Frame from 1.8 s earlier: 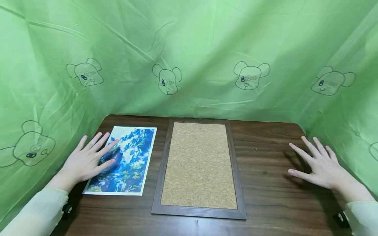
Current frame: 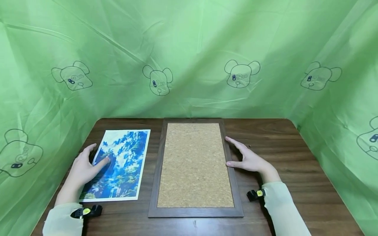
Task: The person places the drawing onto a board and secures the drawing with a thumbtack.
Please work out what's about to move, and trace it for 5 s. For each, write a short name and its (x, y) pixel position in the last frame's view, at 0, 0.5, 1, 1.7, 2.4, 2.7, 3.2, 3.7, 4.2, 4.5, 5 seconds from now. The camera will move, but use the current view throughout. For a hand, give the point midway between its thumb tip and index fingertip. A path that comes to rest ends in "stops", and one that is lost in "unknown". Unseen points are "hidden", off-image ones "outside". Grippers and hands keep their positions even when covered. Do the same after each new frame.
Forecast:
blue landscape drawing: (118, 163) (119, 164) (119, 163) (122, 158) (135, 141) (154, 135) (189, 152) (193, 158) stops
left hand: (98, 151) (100, 156) (101, 157) (104, 149) (125, 127) (147, 123) (170, 139) (174, 149) (167, 148) stops

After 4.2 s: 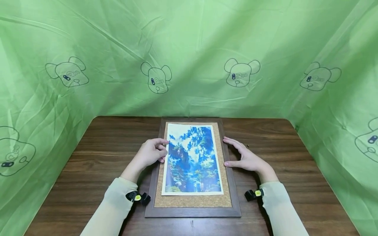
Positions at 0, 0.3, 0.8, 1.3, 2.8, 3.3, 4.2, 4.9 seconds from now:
left hand: (167, 148) (166, 149) (166, 149) (166, 148) (158, 148) stops
right hand: (224, 152) (223, 151) (222, 148) (223, 148) (228, 144) (252, 137) (245, 143) (246, 142)

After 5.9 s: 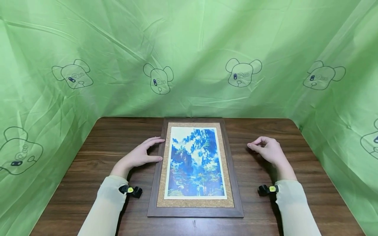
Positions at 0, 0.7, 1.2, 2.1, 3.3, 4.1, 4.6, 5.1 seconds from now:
small metal thumbtack: (248, 144) (233, 141) (207, 129) (193, 129) stops
right hand: (250, 147) (234, 142) (206, 130) (192, 130) (193, 130) stops

